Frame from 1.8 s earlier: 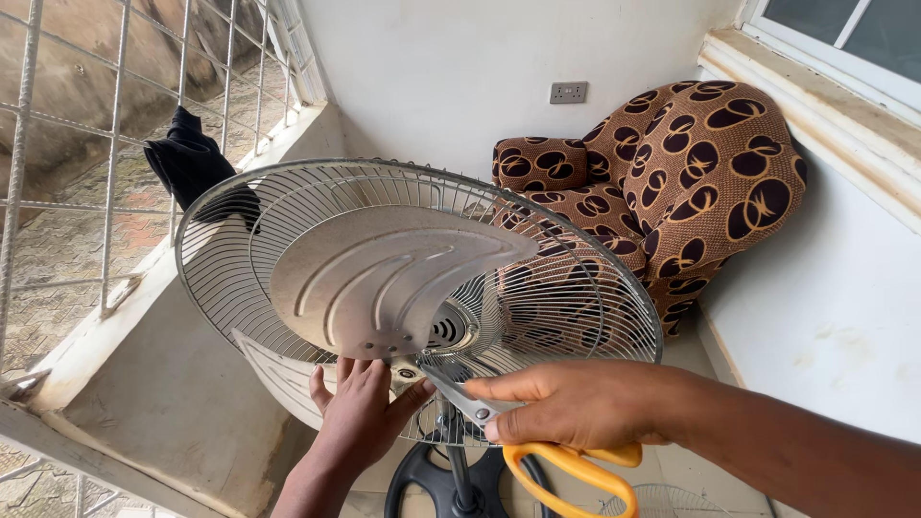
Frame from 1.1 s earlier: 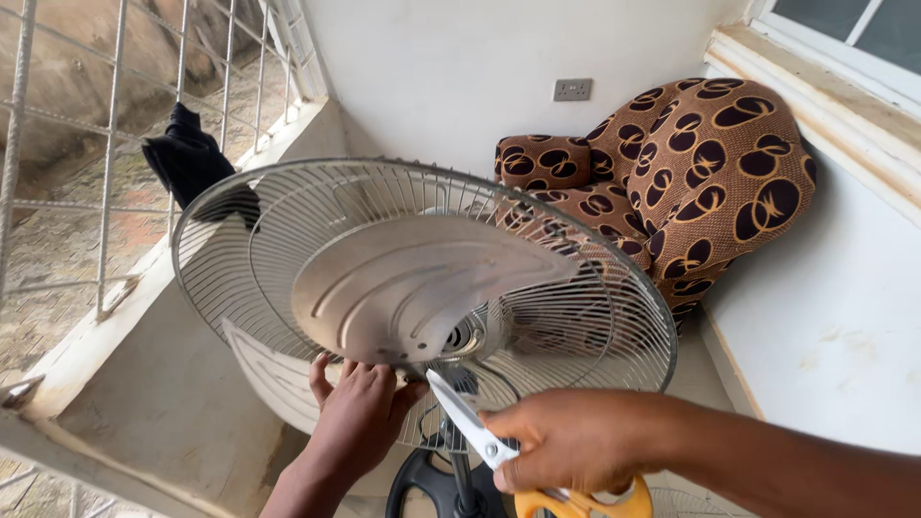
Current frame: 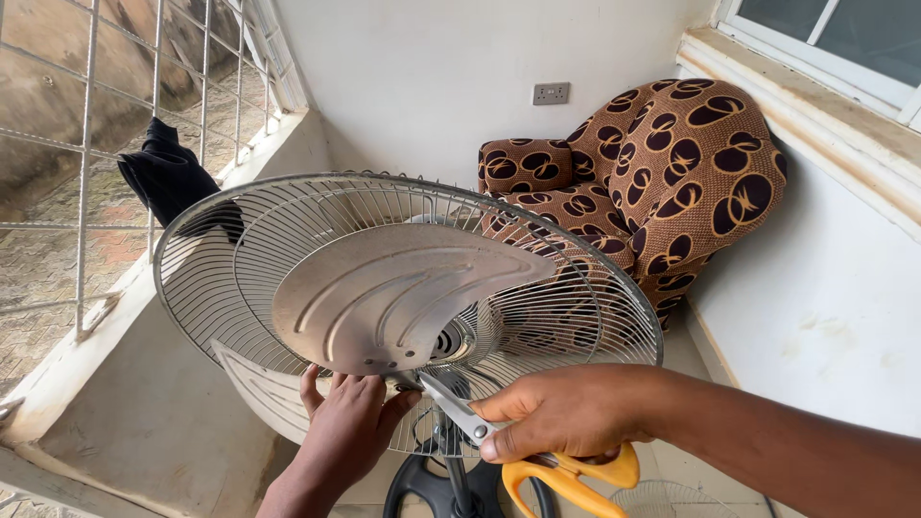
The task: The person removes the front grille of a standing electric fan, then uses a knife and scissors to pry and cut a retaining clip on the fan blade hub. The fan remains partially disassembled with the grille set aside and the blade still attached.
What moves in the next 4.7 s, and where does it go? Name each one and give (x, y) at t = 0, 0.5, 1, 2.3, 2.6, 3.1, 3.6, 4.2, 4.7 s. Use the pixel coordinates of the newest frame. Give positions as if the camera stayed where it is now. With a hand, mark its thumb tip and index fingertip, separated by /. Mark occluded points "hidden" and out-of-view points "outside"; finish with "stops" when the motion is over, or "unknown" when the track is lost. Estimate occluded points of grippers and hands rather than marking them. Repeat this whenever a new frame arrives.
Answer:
yellow-handled scissors: (507, 449) (517, 454) (508, 462) (535, 422) (539, 418) (520, 418) (494, 399) (491, 408) (501, 402)
left hand: (411, 398)/(387, 392) (412, 403)/(387, 398) (394, 402)/(391, 411) (394, 371)/(396, 403) (399, 375)/(395, 416) (404, 373)/(407, 366) (387, 375)/(379, 420) (393, 377)/(383, 425) (397, 376)/(376, 428)
right hand: (490, 452)/(495, 464) (487, 466)/(482, 475) (494, 463)/(468, 458) (534, 427)/(464, 378) (547, 425)/(472, 378) (530, 437)/(482, 378) (500, 411)/(481, 386) (504, 423)/(474, 400) (513, 418)/(484, 397)

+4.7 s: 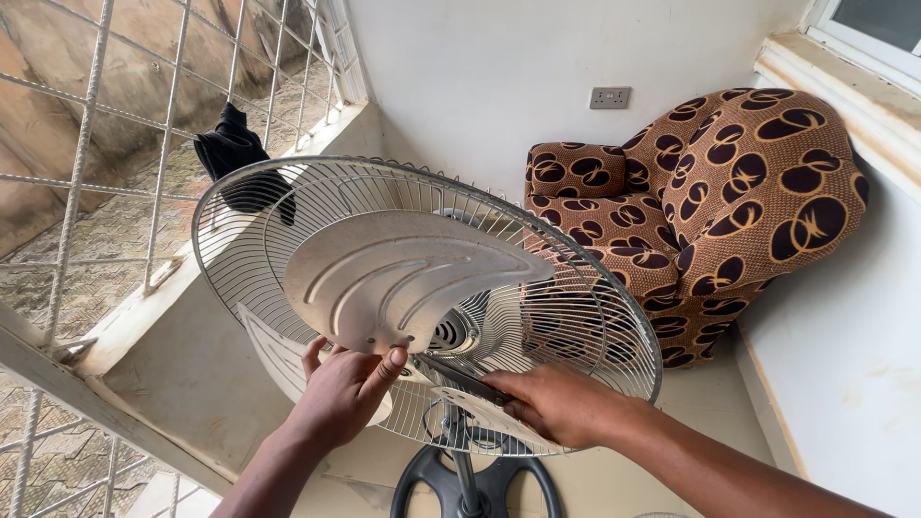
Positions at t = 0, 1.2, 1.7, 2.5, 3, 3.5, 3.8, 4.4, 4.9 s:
yellow-handled scissors: (497, 394) (520, 405) (510, 399) (516, 410) (496, 438) (514, 454) (527, 439) (504, 377) (547, 395)
left hand: (398, 353)/(376, 401) (399, 346)/(380, 393) (401, 345)/(404, 364) (405, 346)/(392, 382) (396, 345)/(397, 357) (400, 337)/(411, 348) (404, 335)/(415, 336) (401, 333)/(412, 338) (399, 331)/(412, 353)
right hand: (506, 411)/(481, 387) (486, 403)/(465, 377) (477, 411)/(465, 388) (487, 404)/(464, 378) (501, 444)/(449, 431) (480, 450)/(471, 392) (522, 445)/(472, 370) (556, 389)/(466, 347) (485, 384)/(501, 398)

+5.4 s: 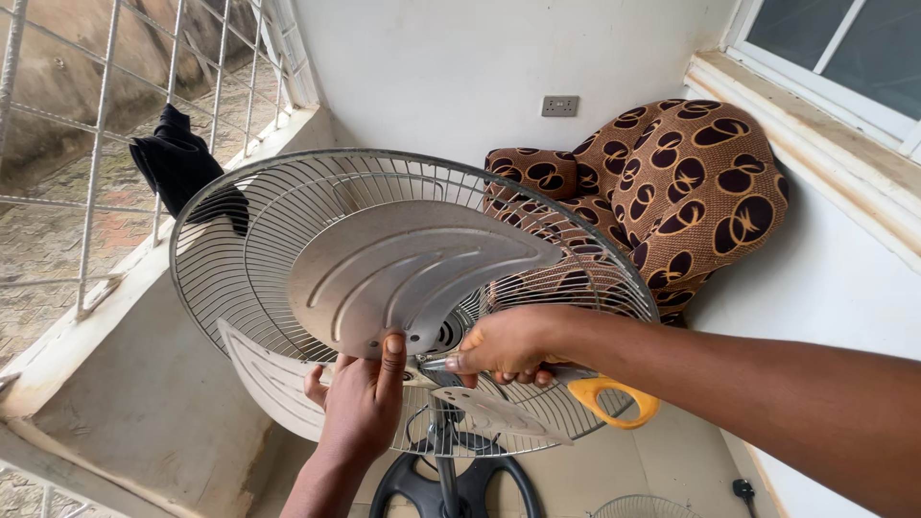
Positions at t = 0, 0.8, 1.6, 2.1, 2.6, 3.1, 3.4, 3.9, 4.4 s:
yellow-handled scissors: (544, 376) (546, 359) (539, 364) (512, 368) (516, 353) (535, 308) (508, 349) (492, 417) (540, 382)
silver three-wing fan blade: (400, 344) (403, 340) (407, 339) (403, 338) (405, 347) (395, 342) (401, 353) (387, 372) (387, 372)
standing fan with wire rear guard: (443, 328) (443, 330) (446, 324) (446, 326) (430, 317) (420, 318) (421, 334) stops
left hand: (394, 338)/(402, 360) (399, 337)/(408, 347) (400, 335)/(408, 343) (397, 337)/(405, 372) (366, 341)/(402, 347) (364, 347)/(384, 359) (377, 352)/(395, 391) (336, 377)/(356, 407) (393, 331)/(412, 355)
right hand: (451, 365)/(481, 388) (444, 361)/(477, 379) (441, 346)/(485, 378) (435, 367)/(471, 383) (433, 335)/(444, 352) (457, 266)/(440, 275) (435, 326)/(421, 310) (487, 389)/(481, 335) (642, 353)/(616, 343)

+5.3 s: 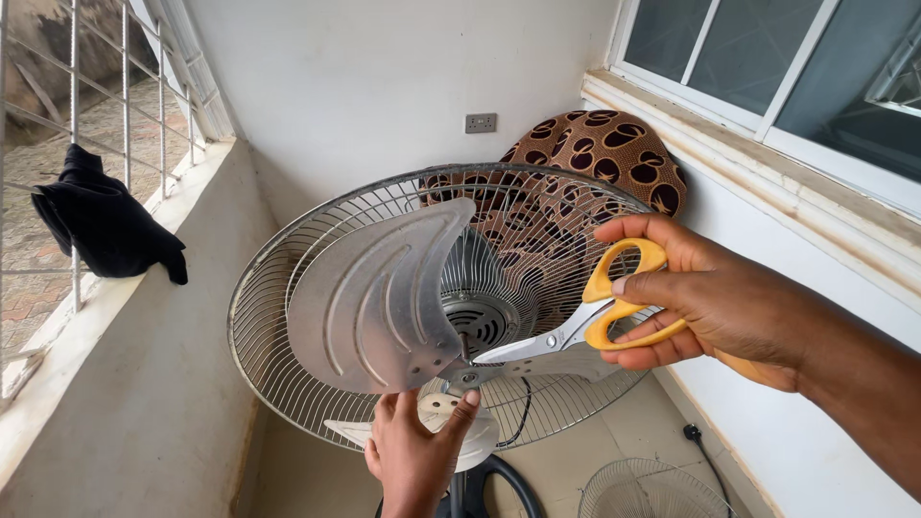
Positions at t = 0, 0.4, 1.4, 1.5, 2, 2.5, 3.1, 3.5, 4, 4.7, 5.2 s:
yellow-handled scissors: (581, 322) (574, 338) (601, 357) (602, 365) (558, 435) (553, 439) (555, 439) (518, 415) (524, 420) (530, 414) (522, 416)
silver three-wing fan blade: (432, 374) (430, 374) (444, 357) (451, 355) (424, 364) (388, 378) (380, 370) (369, 367) (367, 361) (374, 357) (365, 349)
standing fan with wire rear guard: (472, 321) (469, 322) (503, 322) (507, 321) (497, 326) (493, 341) (485, 353) (474, 357) (469, 359) (472, 350) (474, 341)
left hand: (477, 396)/(422, 380) (472, 387)/(450, 396) (453, 369)/(448, 370) (458, 362)/(450, 367) (443, 372)/(431, 369) (353, 402)/(354, 427) (355, 386)/(392, 383) (349, 385)/(404, 396) (350, 383)/(407, 397) (353, 379)/(410, 391) (346, 369)/(400, 382)
right hand: (615, 282)/(602, 246) (604, 315)/(604, 276) (641, 367)/(612, 329) (638, 368)/(612, 336) (604, 461)/(537, 425) (586, 454)/(528, 432) (591, 467)/(528, 424) (547, 430)/(528, 426) (561, 434)/(520, 419) (565, 435)/(521, 414) (556, 442)/(515, 416)

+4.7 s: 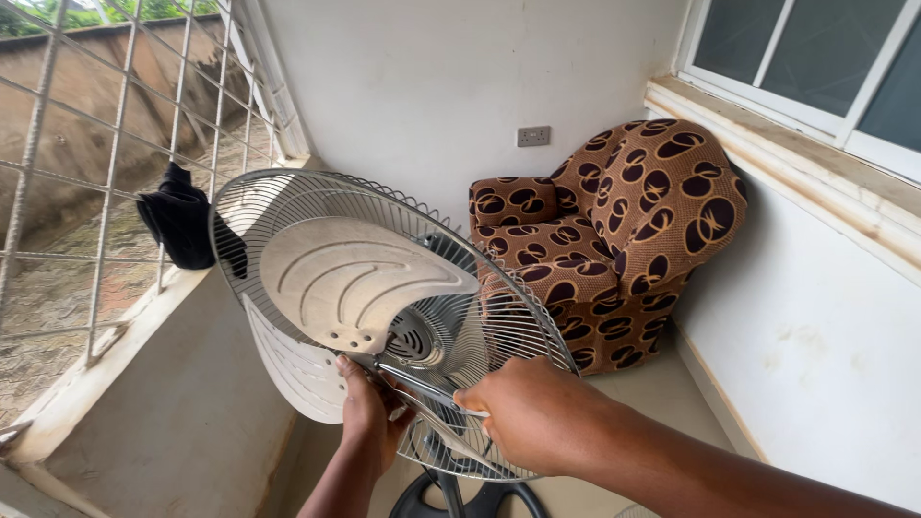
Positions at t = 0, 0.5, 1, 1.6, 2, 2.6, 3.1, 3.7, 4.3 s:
yellow-handled scissors: (463, 406) (456, 407) (463, 414) (468, 414) (470, 418) (475, 408) (456, 427) (443, 431) (406, 446)
left hand: (339, 362)/(392, 381) (333, 352)/(384, 372) (336, 351)/(387, 369) (337, 349)/(386, 372) (339, 349)/(391, 371) (344, 350)/(390, 373) (343, 352)/(392, 364) (342, 353)/(390, 358) (338, 354)/(395, 378)
right hand: (490, 429)/(458, 405) (482, 435)/(453, 408) (498, 444)/(458, 401) (499, 449)/(458, 404) (497, 443)/(462, 404) (507, 430)/(463, 402) (470, 435)/(455, 407) (456, 427)/(444, 415) (420, 452)/(412, 430)

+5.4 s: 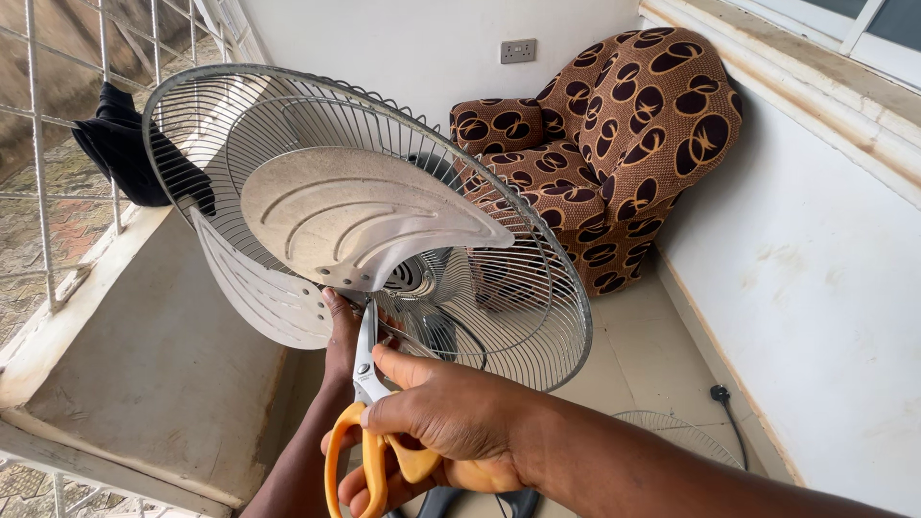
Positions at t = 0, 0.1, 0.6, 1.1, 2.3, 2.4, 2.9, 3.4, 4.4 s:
yellow-handled scissors: (373, 394) (369, 400) (402, 379) (416, 395) (450, 383) (450, 378) (454, 350) (456, 361) (416, 387)
right hand: (372, 426)/(384, 363) (371, 440)/(390, 360) (416, 470)/(413, 360) (440, 424)/(420, 349) (457, 406)/(427, 333) (477, 407)/(424, 333) (511, 384)/(426, 322) (476, 393)/(423, 320) (419, 409)/(416, 338)

